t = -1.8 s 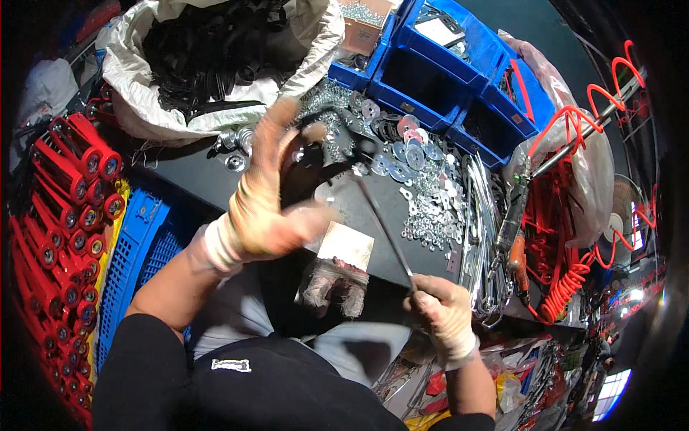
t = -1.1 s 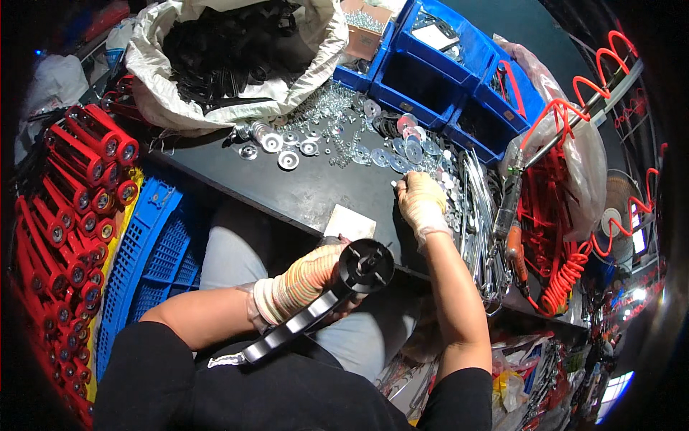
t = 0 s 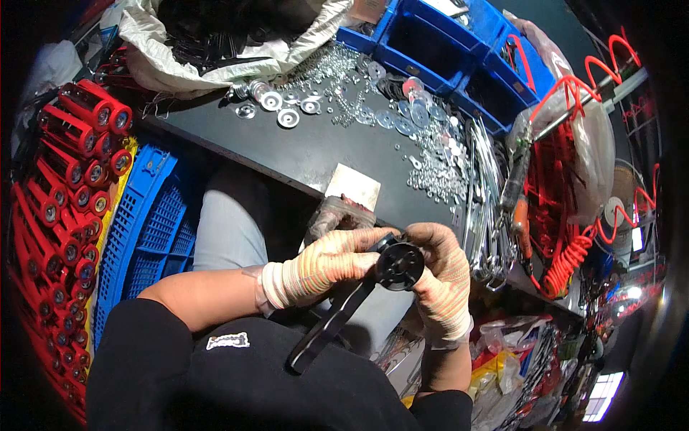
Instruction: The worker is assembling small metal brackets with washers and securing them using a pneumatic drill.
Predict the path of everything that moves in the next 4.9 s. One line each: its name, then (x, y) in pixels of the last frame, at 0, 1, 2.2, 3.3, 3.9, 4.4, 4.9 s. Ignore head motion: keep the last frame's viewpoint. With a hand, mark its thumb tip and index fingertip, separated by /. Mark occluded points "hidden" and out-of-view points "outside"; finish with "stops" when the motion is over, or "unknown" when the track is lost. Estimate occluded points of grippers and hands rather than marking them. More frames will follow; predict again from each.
black caulking gun handle: (375, 282) (340, 252) (337, 253) (333, 256) (326, 291) (334, 293) (335, 298)
red caulking gun frame: hidden hidden hidden (540, 202) (477, 221) (470, 191) (476, 216)
dark round washer: hidden hidden (370, 215) (347, 228) hidden hidden hidden
left hand: (385, 265)/(408, 241) (319, 228)/(333, 226) (350, 251)/(363, 213) (355, 277)/(355, 187) (364, 244)/(364, 210) (361, 256)/(366, 204) (340, 146)/(344, 122)
right hand: (403, 264)/(411, 231) (316, 345)/(308, 330) (397, 203)/(401, 179) (600, 174)/(592, 171) (437, 117)/(439, 116) (371, 219)/(356, 231) (526, 230)/(523, 226)

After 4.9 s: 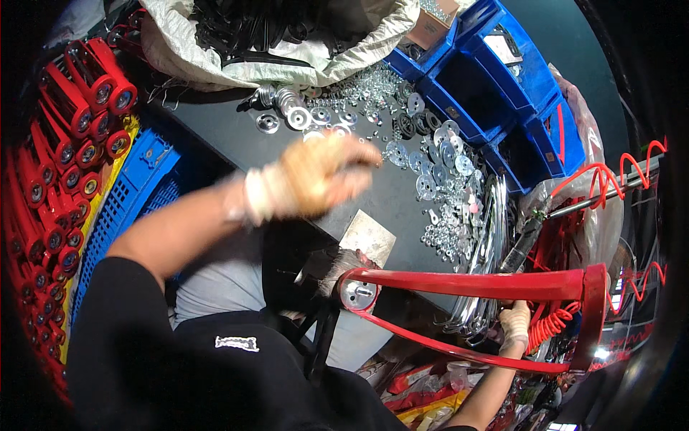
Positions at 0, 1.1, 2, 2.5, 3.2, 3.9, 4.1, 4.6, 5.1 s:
red caulking gun frame: (484, 310) (484, 310) (488, 314) (493, 326) (484, 302) (493, 251) (476, 314) (483, 298) (483, 259)
orange pneumatic drill: hidden (475, 308) (453, 331) (455, 332) (463, 316) (465, 318) (480, 323) (494, 298) (481, 281)
left hand: (356, 191)/(365, 163) (405, 204)/(409, 207) (336, 318)/(355, 296) (336, 318)/(348, 297) (344, 300)/(349, 288) (345, 319)/(356, 291) (359, 326)/(361, 293) (347, 313)/(351, 289) (412, 215)/(413, 208)
right hand: (507, 277)/(505, 272) (455, 305)/(427, 276) (485, 330)/(445, 317) (442, 359)/(435, 326) (461, 366)/(454, 319) (458, 359)/(455, 318) (472, 356)/(463, 313) (472, 346)/(476, 328) (465, 323)/(447, 320)

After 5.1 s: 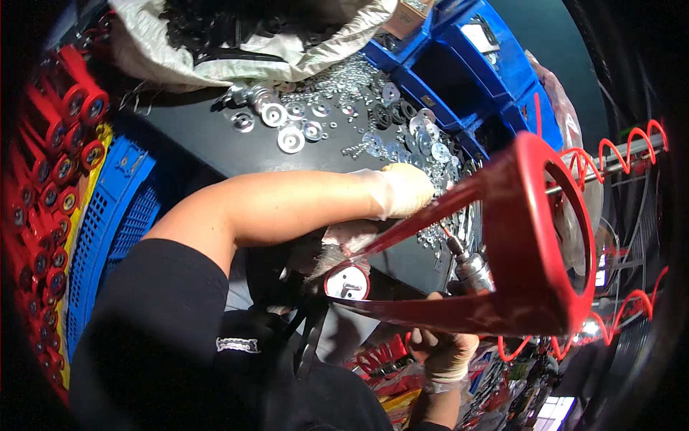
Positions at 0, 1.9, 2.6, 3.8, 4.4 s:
red caulking gun frame: (474, 253) (424, 183) (348, 211) (472, 298) (476, 301)
orange pneumatic drill: (472, 275) (456, 307) (435, 340) (493, 307) (486, 310)
left hand: (402, 209)/(402, 202) (386, 217)/(393, 212) (402, 187)/(412, 197) (350, 306)/(376, 259) (345, 319)/(360, 304)
right hand: (457, 318)/(439, 314) (430, 323)/(402, 305) (399, 335)/(388, 315) (533, 428)/(527, 420) (550, 428)/(548, 418)

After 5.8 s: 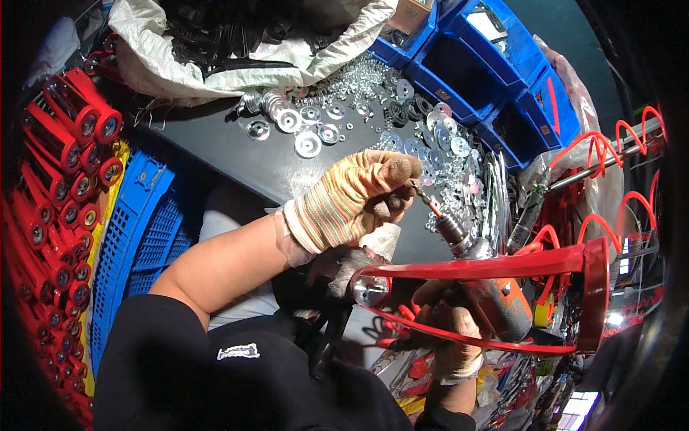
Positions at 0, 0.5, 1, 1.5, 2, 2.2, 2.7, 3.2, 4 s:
black caulking gun handle: (336, 315) (336, 315) (336, 315) (336, 315) (322, 346) (261, 336) (348, 331) (358, 283) (366, 411)
steel plunger rod: hidden hidden hidden hidden hidden hidden (357, 206) (372, 227) (394, 355)
red caulking gun frame: (484, 296) (484, 296) (499, 316) (481, 320) (499, 283) (362, 155) (326, 130) (362, 170) (468, 371)
orange pneumatic drill: (495, 293) (474, 329) (512, 326) (555, 332) (535, 282) (516, 273) (523, 274) stops
perforated silver disc: (370, 288) (370, 288) hidden hidden hidden (338, 310) (391, 299) (386, 269) (418, 398)
left hand: (402, 162)/(413, 169) (419, 197)/(441, 209) (383, 303)/(402, 272) (381, 294)/(389, 273) (383, 312)/(393, 266) (356, 323)/(376, 274) (381, 249)/(399, 231) (323, 77)/(325, 67) (401, 338)/(457, 248)
right hand: (457, 311)/(447, 281) (413, 314)/(419, 283) (273, 231)/(296, 213) (573, 337)/(577, 309) (530, 309)/(529, 288) (514, 289)/(520, 272) (380, 352)/(374, 337) (399, 335)/(392, 317) (490, 262)/(508, 243)

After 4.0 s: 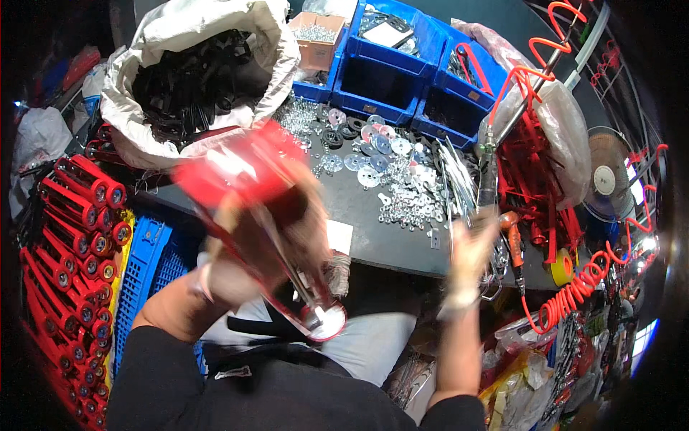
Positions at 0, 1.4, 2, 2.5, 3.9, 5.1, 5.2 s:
red caulking gun frame: (269, 221) (374, 342) hidden hidden hidden hidden hidden
black caulking gun handle: hidden hidden hidden (123, 93) (331, 132) (308, 155) (331, 154)
dark inline air screwdriver: (488, 185) (525, 192) (498, 189) (492, 192) stops
left hand: (275, 246)/(324, 188) (320, 340)/(341, 300) (178, 123)/(179, 111) (112, 81)/(109, 71) (345, 173)/(339, 141) (324, 180)/(323, 170) (333, 177)/(333, 171)
right hand: (459, 232)/(475, 210) (516, 199)/(502, 187) (490, 210)/(515, 192) (382, 186)/(373, 170) (369, 157)/(367, 158) (405, 177)/(406, 171) (421, 179)/(421, 172)

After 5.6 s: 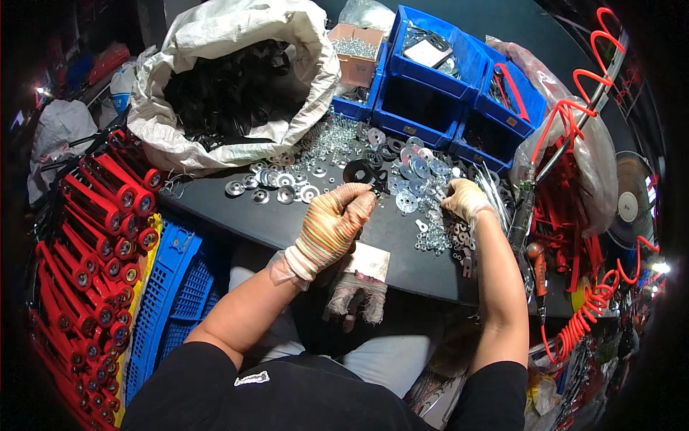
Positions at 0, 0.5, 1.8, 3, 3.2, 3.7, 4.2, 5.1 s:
black caulking gun handle: (364, 179) (367, 190) (370, 172) (351, 350) (318, 343) (354, 315) (347, 325) (347, 325)
small metal release plate: hidden (389, 226) (374, 224) hidden hidden hidden hidden hidden
left hand: (370, 201)/(373, 195) (373, 207)/(378, 207) (352, 226)/(349, 175) (358, 367)/(368, 358) (335, 343)/(322, 358) (337, 284)/(344, 278) (366, 187)/(365, 175) (366, 152)/(366, 152)
right hand: (443, 205)/(447, 194) (395, 221)/(391, 189) (423, 286)/(416, 274) (366, 354)/(370, 316) (340, 360)/(336, 338) (336, 400)/(325, 381) (374, 165)/(376, 157) (411, 238)/(413, 223)

